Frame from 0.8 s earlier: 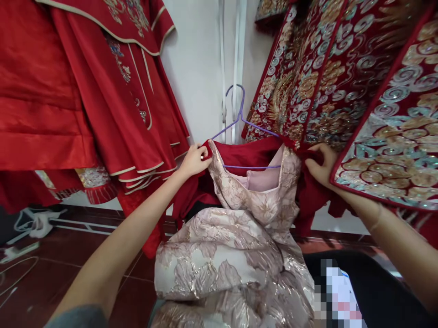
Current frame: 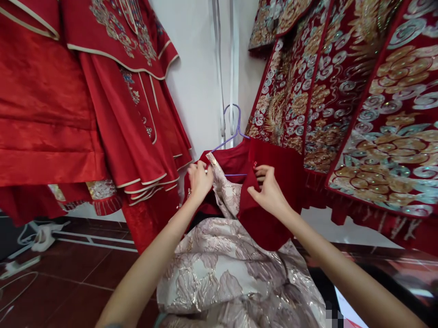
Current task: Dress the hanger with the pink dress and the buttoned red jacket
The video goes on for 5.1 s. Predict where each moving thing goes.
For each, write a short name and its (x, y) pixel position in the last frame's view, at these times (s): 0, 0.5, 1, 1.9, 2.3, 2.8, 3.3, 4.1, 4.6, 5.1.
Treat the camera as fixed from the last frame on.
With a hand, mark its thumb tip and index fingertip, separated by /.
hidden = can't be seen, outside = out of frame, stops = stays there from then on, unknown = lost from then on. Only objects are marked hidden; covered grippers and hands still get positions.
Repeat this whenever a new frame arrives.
red velvet jacket: (264, 173) (245, 169) (246, 168) (245, 171) (245, 170) (246, 171) (246, 171) (245, 178) (245, 182) (244, 184)
left hand: (213, 169)/(212, 171) (250, 183)/(251, 175) (245, 178)/(246, 174) (247, 187)/(248, 183) (252, 184)/(248, 184) (255, 184)/(250, 185) (252, 184)/(249, 185) (237, 191)/(241, 188) (251, 212)/(253, 197) (219, 201)/(220, 202)
right hand: (250, 186)/(255, 169) (257, 177)/(256, 170) (259, 177)/(261, 174) (253, 178)/(253, 176) (252, 180)/(255, 176) (254, 182)/(256, 176) (253, 182)/(255, 172) (245, 211)/(252, 195) (244, 215)/(245, 204) (233, 212)/(232, 204)

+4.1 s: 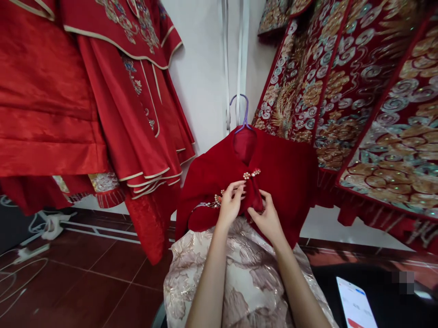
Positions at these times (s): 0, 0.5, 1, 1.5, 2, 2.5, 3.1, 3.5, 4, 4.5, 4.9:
left hand: (241, 186)/(245, 183) (255, 208)/(257, 192) (222, 196)/(223, 196) (223, 194)/(227, 193) (223, 196)/(226, 196) (224, 193)/(228, 195) (227, 199)/(229, 193) (226, 197)/(228, 193) (224, 199)/(227, 195) (211, 208)/(216, 209) (212, 222)/(218, 221)
right hand: (248, 206)/(257, 191) (248, 211)/(250, 199) (237, 207)/(235, 200) (234, 210)/(232, 196) (234, 210)/(232, 195) (230, 213)/(230, 194) (228, 215)/(229, 195) (229, 215)/(228, 197) (228, 215)/(229, 198) (248, 218)/(245, 214) (244, 221)/(240, 219)

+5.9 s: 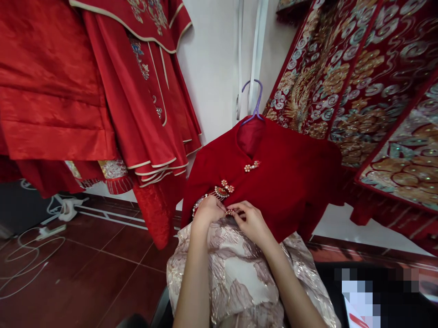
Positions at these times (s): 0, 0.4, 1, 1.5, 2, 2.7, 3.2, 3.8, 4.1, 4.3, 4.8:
red velvet jacket: (258, 174) (259, 175) (258, 175) (258, 174) (259, 174) (259, 175) (259, 174) (262, 177) (262, 176) (264, 175) (274, 170)
left hand: (222, 217)/(227, 214) (225, 217)/(227, 214) (219, 211)/(219, 204) (227, 215)/(228, 211) (227, 213)/(229, 213) (228, 184)/(230, 187) (229, 184)/(232, 186) (259, 168)/(257, 165) (259, 169)/(257, 167) (258, 164)/(257, 166) (226, 167)/(222, 168)
right hand: (235, 213)/(227, 210) (233, 213)/(227, 210) (243, 204)/(240, 200) (244, 215)/(244, 212) (234, 217)/(239, 217) (248, 226)/(255, 228) (246, 227)/(253, 228) (274, 221)/(268, 216) (282, 220)/(275, 216) (290, 214)/(286, 213) (229, 164)/(255, 150)

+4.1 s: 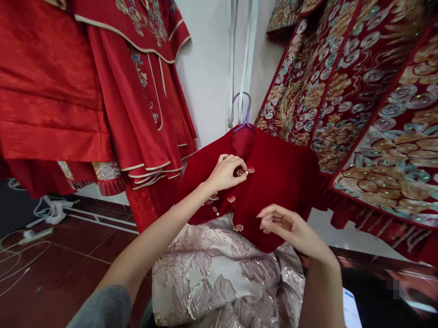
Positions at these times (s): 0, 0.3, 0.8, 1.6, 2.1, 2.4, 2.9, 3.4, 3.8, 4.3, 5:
red velvet jacket: (250, 181) (251, 180) (262, 176) (251, 167) (242, 161) (187, 198) stops
pink floral dress: (229, 272) (229, 272) (229, 272) (229, 272) (229, 272) (232, 236) (233, 236) (232, 239) (229, 247) (234, 255) (236, 252)
purple hanger: (246, 124) (246, 124) (246, 124) (246, 124) (246, 124) (246, 124) (246, 124) (240, 124) (234, 123) (239, 125) (239, 125)
left hand: (247, 174)/(246, 172) (246, 169)/(245, 172) (217, 171)/(214, 173) unknown
right hand: (264, 223)/(259, 218) (270, 217)/(267, 216) (218, 169)/(244, 156) unknown

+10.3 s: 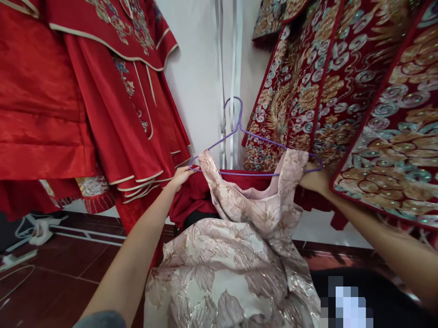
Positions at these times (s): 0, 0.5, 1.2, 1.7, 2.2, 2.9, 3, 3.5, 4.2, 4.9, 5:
red velvet jacket: (195, 194) (191, 191) (236, 163) (236, 175) (240, 176) (237, 182) (238, 182) (238, 181) stops
left hand: (199, 170)/(198, 167) (195, 158)/(193, 157) (195, 171)/(192, 167) (236, 181)/(236, 179) (233, 182)/(232, 175) (237, 181)/(238, 178) (239, 180)/(238, 179) (243, 180)/(239, 181) (239, 177)/(237, 179) (235, 185)/(243, 191) (236, 193)/(240, 197)

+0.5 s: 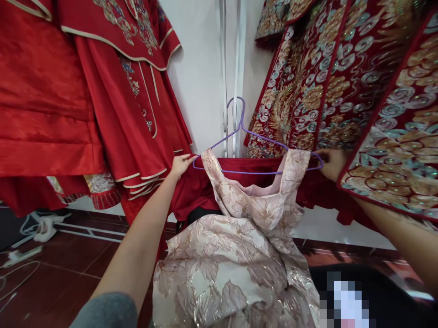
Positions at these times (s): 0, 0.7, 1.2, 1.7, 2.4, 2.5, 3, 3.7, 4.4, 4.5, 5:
red velvet jacket: (195, 190) (243, 162) (244, 171) (245, 172) (243, 178) (244, 178) (245, 177) (246, 178) (245, 175) (244, 175) (244, 180)
left hand: (199, 157)/(197, 156) (199, 171)/(197, 167) (240, 180)/(240, 179) (236, 181)/(235, 174) (240, 180)/(241, 177) (242, 179)/(241, 178) (247, 179)/(243, 180) (243, 176)/(241, 179) (238, 184)/(247, 190) (239, 192)/(244, 196) (215, 205)/(214, 196)

